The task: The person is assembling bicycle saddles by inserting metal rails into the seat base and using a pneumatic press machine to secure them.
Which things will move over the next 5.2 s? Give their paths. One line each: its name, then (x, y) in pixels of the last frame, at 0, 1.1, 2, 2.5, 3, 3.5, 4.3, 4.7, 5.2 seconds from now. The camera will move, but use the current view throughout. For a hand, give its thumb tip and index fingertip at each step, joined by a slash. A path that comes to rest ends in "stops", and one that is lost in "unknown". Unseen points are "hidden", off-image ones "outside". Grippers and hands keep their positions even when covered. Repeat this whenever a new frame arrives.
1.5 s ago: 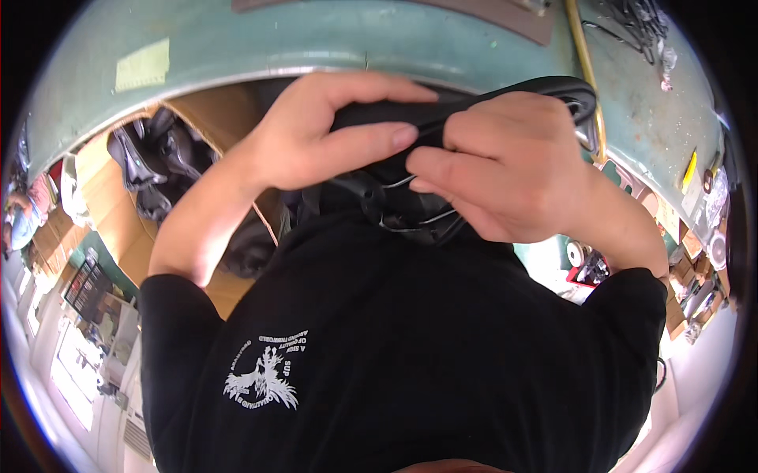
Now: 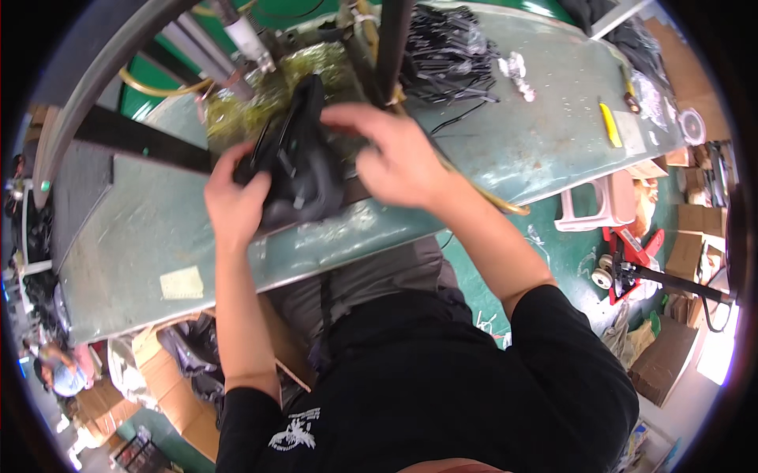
black bicycle saddle: hidden hidden hidden hidden hidden hidden (171, 337) (251, 232) (263, 236)
left hand: (257, 174)/(246, 146) (312, 379)/(296, 375) (305, 368)/(300, 364) (289, 377)/(288, 373) (283, 365)/(287, 359) (279, 359)/(278, 360) (201, 327)/(182, 312) (318, 227)/(324, 192) (224, 232)/(203, 198)
right hand: (356, 157)/(328, 110) (479, 92)/(467, 78) (477, 78)/(478, 71) (469, 55)/(457, 16) (475, 56)/(489, 50) (477, 52)/(487, 55) (479, 76)/(480, 62) (487, 109)/(486, 89) (507, 121)/(510, 104)

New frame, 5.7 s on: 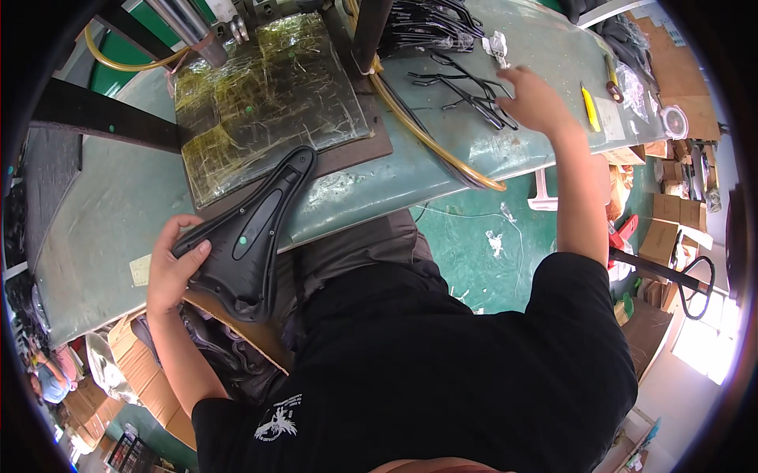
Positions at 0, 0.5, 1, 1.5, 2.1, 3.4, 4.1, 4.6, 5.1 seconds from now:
black bicycle saddle: (245, 240) (279, 238) (307, 249) (297, 260) (313, 277) (317, 278) (258, 97) (262, 106) (499, 74)
black metal saddle rail: (474, 89) (491, 77) (478, 62) (508, 49) (360, 283) (346, 302) (242, 66) (255, 88) hidden
left hand: (208, 246)/(201, 231) (230, 263)/(239, 236) (266, 290)/(271, 236) (248, 296)/(262, 240) (260, 297)/(281, 246) (291, 297)/(303, 259) (243, 97)/(234, 115) (244, 114)/(217, 101) (247, 241)/(272, 189)
right hand: (504, 95)/(501, 76) (533, 74)/(524, 69) (517, 71)/(512, 64) (532, 80)/(533, 68) (380, 288)/(338, 255) (342, 293)/(334, 284) (265, 99)/(266, 59) (267, 102)/(293, 61) (430, 110)/(452, 88)

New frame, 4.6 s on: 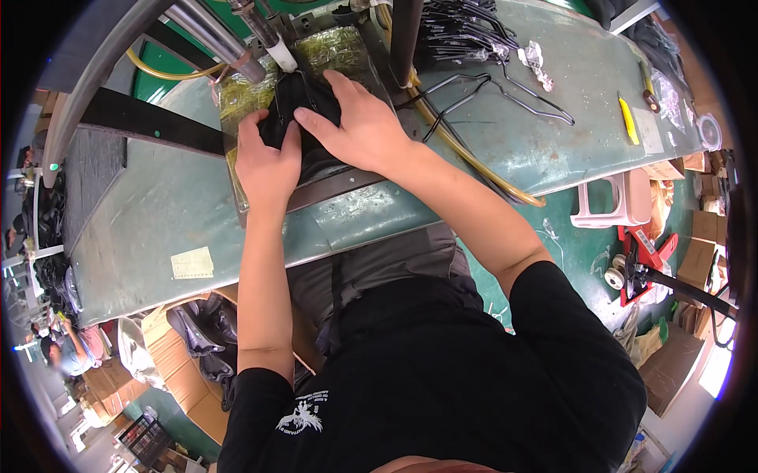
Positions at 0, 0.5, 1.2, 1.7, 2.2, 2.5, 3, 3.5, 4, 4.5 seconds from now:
black bicycle saddle: (303, 118) (532, 86) hidden hidden hidden hidden hidden hidden hidden hidden
black bicycle saddle: hidden hidden hidden (283, 323) (275, 361) (245, 336) (348, 288) (358, 294) (349, 277) (301, 137)
black metal saddle rail: (533, 97) hidden hidden (549, 107) (577, 109) (425, 174) (367, 301) (356, 321) (348, 306) (291, 115)
left hand: (287, 125)/(260, 112) (283, 247)/(311, 199) (285, 351)/(283, 350) (276, 320)/(260, 316) (265, 381)/(263, 371) (237, 369)/(223, 339) (301, 301)/(320, 266) (319, 305)/(337, 270) (322, 295)/(329, 261) (283, 145)/(275, 141)
right hand: (307, 116)/(331, 75) (466, 125)/(487, 102) (538, 100)/(540, 92) (548, 94)/(549, 91) (568, 118)/(568, 101) (453, 152)/(434, 141) (386, 271)/(375, 265) (372, 299)/(357, 292) (359, 294)/(355, 284) (316, 137)/(318, 99)

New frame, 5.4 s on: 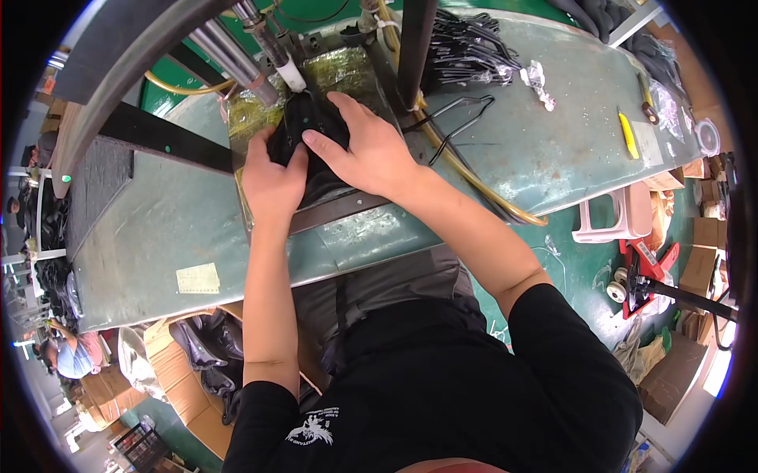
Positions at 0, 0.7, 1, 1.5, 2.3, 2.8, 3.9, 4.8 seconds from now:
black bicycle saddle: (310, 142) (532, 3) hidden hidden hidden hidden hidden hidden
black bicycle saddle: hidden hidden hidden (251, 291) (257, 264) (311, 247) (396, 299) (336, 189)
black metal saddle rail: (454, 122) (454, 122) (481, 116) (526, 108) (420, 156) (437, 208) (393, 332) (319, 182)
left hand: (295, 147)/(270, 132) (301, 319)/(315, 266) (207, 371)/(203, 346) (257, 304)/(254, 315) (283, 294)/(286, 287) (263, 233)/(253, 206) (322, 330)/(328, 298) (278, 206)/(284, 196)
right hand: (316, 135)/(341, 95) (534, 8)/(529, 12) (486, 97)/(458, 85) (530, 122)/(530, 110) (428, 172)/(410, 136) (461, 195)/(449, 178) (409, 317)/(384, 308) (334, 205)/(331, 157)

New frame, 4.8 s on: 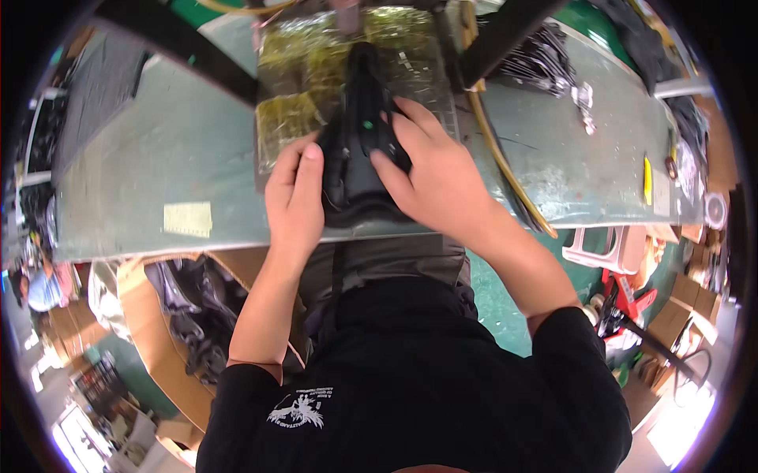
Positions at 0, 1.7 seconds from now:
black bicycle saddle: (365, 148) (592, 141)
left hand: (311, 152)/(317, 142) (356, 166)/(386, 120)
right hand: (377, 165)/(388, 113) (512, 156)/(536, 122)

